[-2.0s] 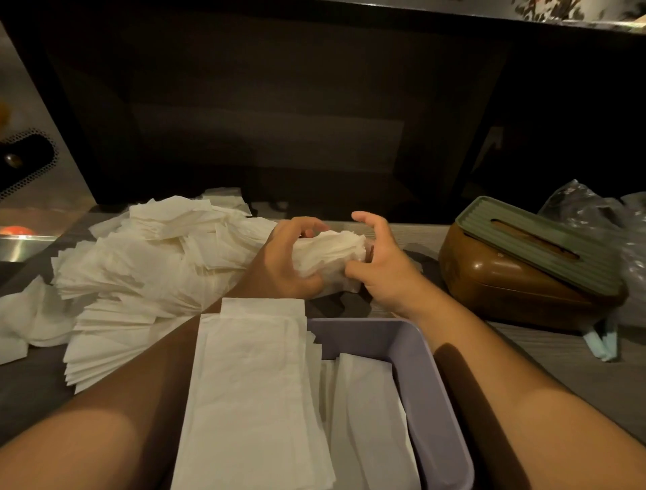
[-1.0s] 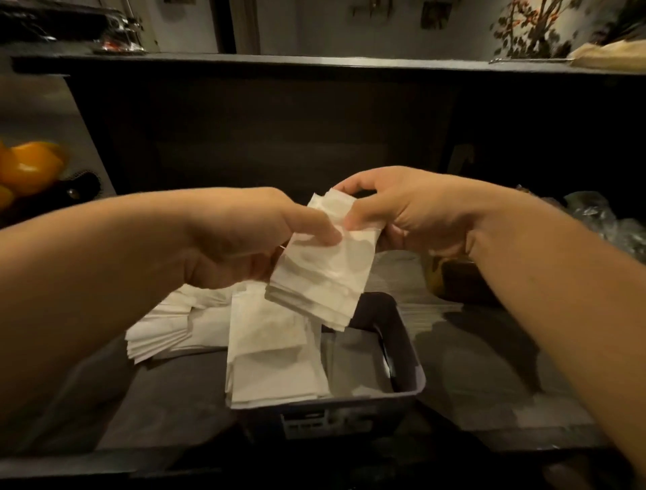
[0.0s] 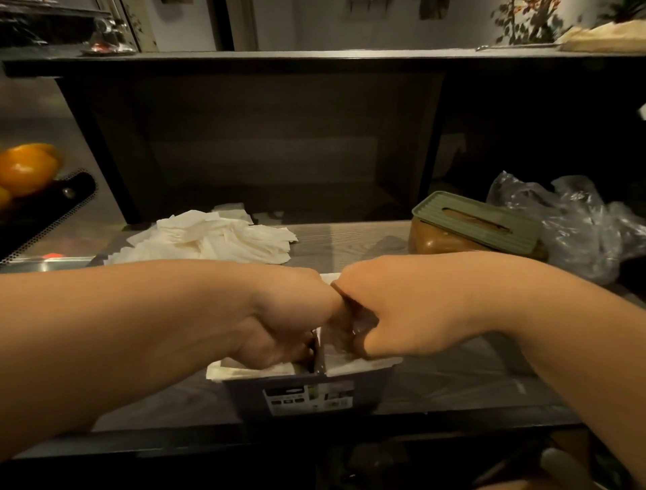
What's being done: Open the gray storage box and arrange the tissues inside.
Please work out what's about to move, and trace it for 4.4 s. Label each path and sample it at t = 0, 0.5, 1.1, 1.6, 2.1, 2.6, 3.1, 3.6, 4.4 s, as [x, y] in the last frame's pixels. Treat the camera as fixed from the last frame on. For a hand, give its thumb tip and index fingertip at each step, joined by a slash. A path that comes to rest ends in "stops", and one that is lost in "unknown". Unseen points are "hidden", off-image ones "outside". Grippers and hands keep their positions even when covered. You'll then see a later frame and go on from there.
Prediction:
stack of white tissues: [343, 346] [331, 340] [327, 350] [350, 331] stops
stack of white tissues: hidden hidden hidden hidden [252, 244] [243, 248] [315, 215] [317, 230] [329, 228]
left hand: [347, 333]/[365, 333] [291, 268]/[304, 276] [291, 299]/[296, 302] [275, 245]/[286, 256] [217, 238]/[228, 244] [223, 266]/[231, 261] [278, 234]/[278, 234] [284, 206]/[301, 222] [278, 229]/[280, 218]
right hand: [349, 343]/[351, 336] [321, 358]/[310, 321] [334, 352]/[319, 334] [288, 279]/[282, 281] [252, 262]/[238, 231] [256, 256]/[238, 238] [322, 213]/[318, 204] [328, 225]/[318, 214] [349, 216]/[345, 203]

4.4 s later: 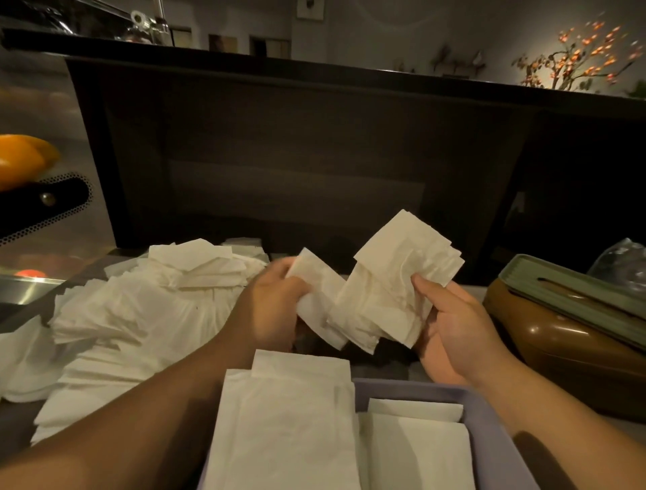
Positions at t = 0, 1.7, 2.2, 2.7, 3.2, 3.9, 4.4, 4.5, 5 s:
stack of white tissues: [382, 286] [345, 303] [333, 308] [348, 306] [374, 294] [348, 304] [347, 304] [346, 304] [371, 297]
left hand: [311, 278]/[317, 263] [320, 282]/[330, 293] [323, 295]/[325, 296] [353, 320]/[351, 293] [366, 312]/[346, 272] [323, 267]/[340, 262] [310, 234]/[330, 250] [298, 243]/[341, 263] [363, 339]/[356, 303]
right hand: [412, 272]/[405, 254] [414, 263]/[403, 257] [457, 246]/[448, 242] [373, 265]/[372, 253] [379, 281]/[372, 266] [350, 298]/[351, 276] [348, 296]/[354, 276] [349, 293]/[355, 274] [385, 268]/[394, 254]

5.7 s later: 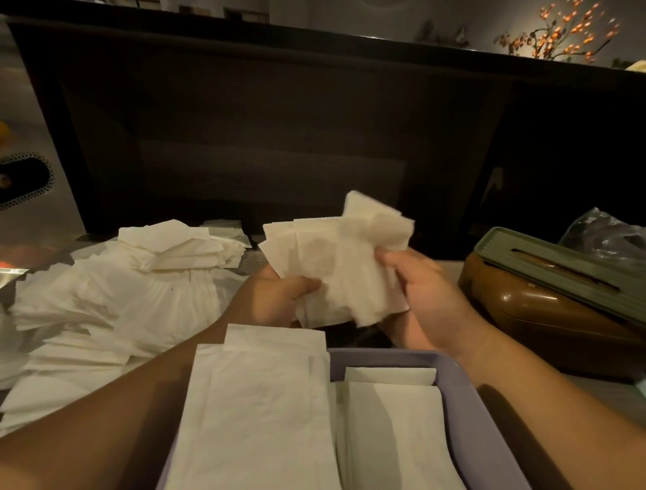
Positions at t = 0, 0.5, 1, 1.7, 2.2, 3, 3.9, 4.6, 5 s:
stack of white tissues: [338, 265] [329, 280] [331, 268] [322, 290] [338, 294] [336, 287] [352, 264] [416, 463] [402, 464]
left hand: [316, 269]/[308, 250] [357, 296]/[353, 268] [321, 275]/[302, 239] [343, 315]/[325, 251] [340, 314]/[326, 249] [339, 312]/[327, 252] [346, 131]/[337, 225] [455, 484]/[449, 475] [411, 314]/[392, 333]
right hand: [373, 248]/[359, 234] [354, 272]/[345, 269] [343, 296]/[353, 250] [345, 305]/[319, 248] [352, 306]/[348, 243] [353, 302]/[355, 244] [390, 215]/[371, 187] outside/[413, 444] outside/[405, 448]

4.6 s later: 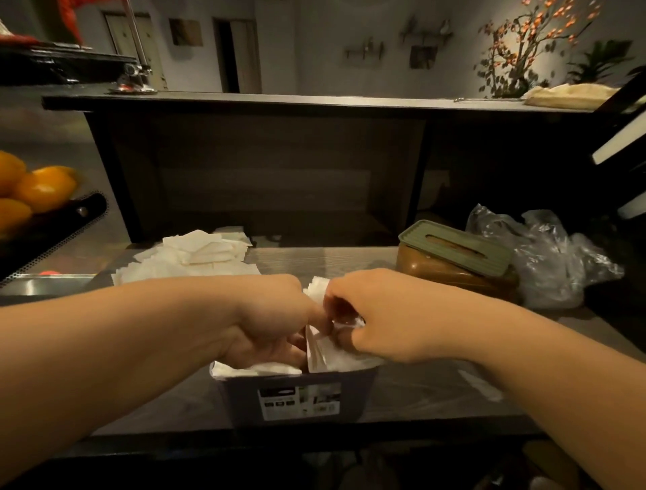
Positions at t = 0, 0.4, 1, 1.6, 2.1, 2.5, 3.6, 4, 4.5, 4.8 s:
stack of white tissues: hidden hidden hidden hidden [236, 281] [237, 284] [286, 237] [308, 278] [304, 278] [302, 279]
left hand: [334, 332]/[340, 337] [295, 260]/[300, 271] [276, 302]/[276, 302] [268, 298]/[278, 313] [209, 277]/[216, 280] [208, 291]/[213, 294] [293, 241]/[286, 224] [309, 280]/[303, 249] [305, 286]/[294, 251] [305, 288]/[301, 260]
right hand: [334, 339]/[322, 323] [325, 342]/[320, 327] [309, 343]/[301, 323] [283, 320]/[278, 312] [255, 290]/[244, 276] [248, 295]/[233, 276] [297, 233]/[287, 226] [309, 274]/[310, 242] [319, 282]/[315, 240] [312, 281]/[311, 249]

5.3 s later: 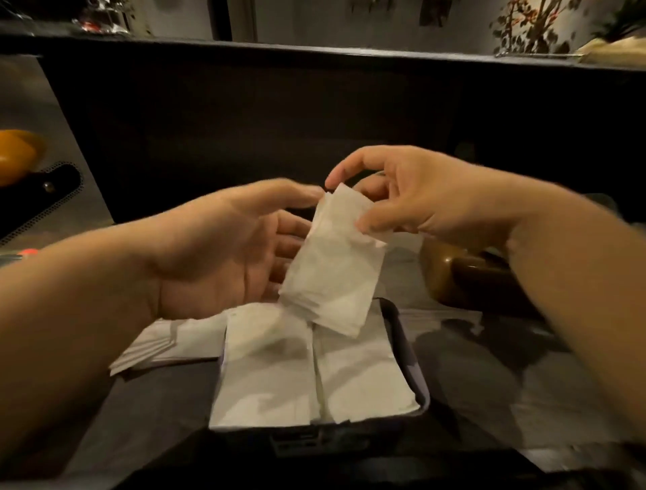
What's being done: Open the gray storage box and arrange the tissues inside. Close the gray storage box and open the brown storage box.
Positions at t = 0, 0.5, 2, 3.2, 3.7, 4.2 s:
stack of white tissues: [335, 261] [375, 372] [369, 365] [369, 365] hidden hidden
green slotted lid: [480, 236] [480, 236] [485, 224] [345, 305] [321, 370] [320, 369]
left hand: [330, 204]/[353, 241] [359, 348]/[367, 336] [431, 227]/[443, 209] [333, 367]/[341, 235] [306, 452]/[314, 282] [310, 449]/[313, 290]
right hand: [354, 235]/[325, 189] [349, 360]/[331, 318] [463, 244]/[466, 229] [366, 370]/[343, 225] [348, 448]/[323, 290] [354, 450]/[334, 289]

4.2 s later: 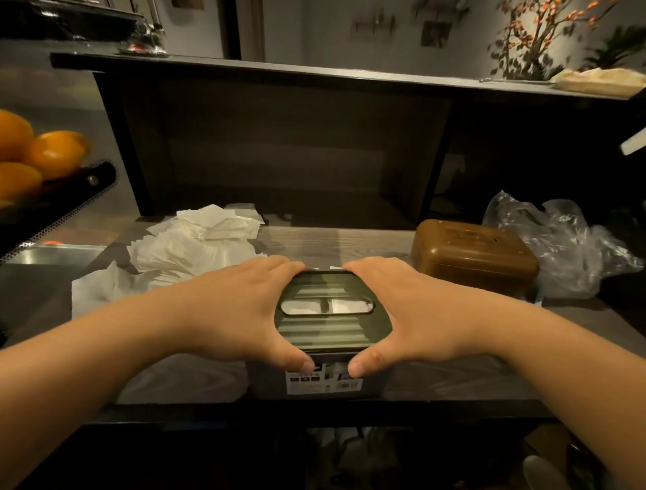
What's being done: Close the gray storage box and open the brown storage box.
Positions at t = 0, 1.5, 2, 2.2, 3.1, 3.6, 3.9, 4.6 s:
green slotted lid: [327, 307] [317, 315] [341, 266] [350, 253] [371, 218] stops
brown storage box: [474, 258] [474, 258] [474, 258] [474, 258] [474, 258] [483, 255] [492, 257] [498, 309]
left hand: [318, 369]/[320, 262] [337, 359]/[327, 255] [352, 303]/[352, 232] [359, 284]/[359, 221] [379, 247]/[375, 194] [460, 276]/[454, 229] [457, 277]/[452, 229] [458, 322]/[454, 257]
right hand: [350, 371]/[337, 262] [312, 378]/[315, 265] [341, 318]/[339, 233] [353, 300]/[350, 224] [374, 268]/[372, 196] [462, 289]/[457, 221] [459, 283]/[458, 219] [458, 330]/[450, 256]

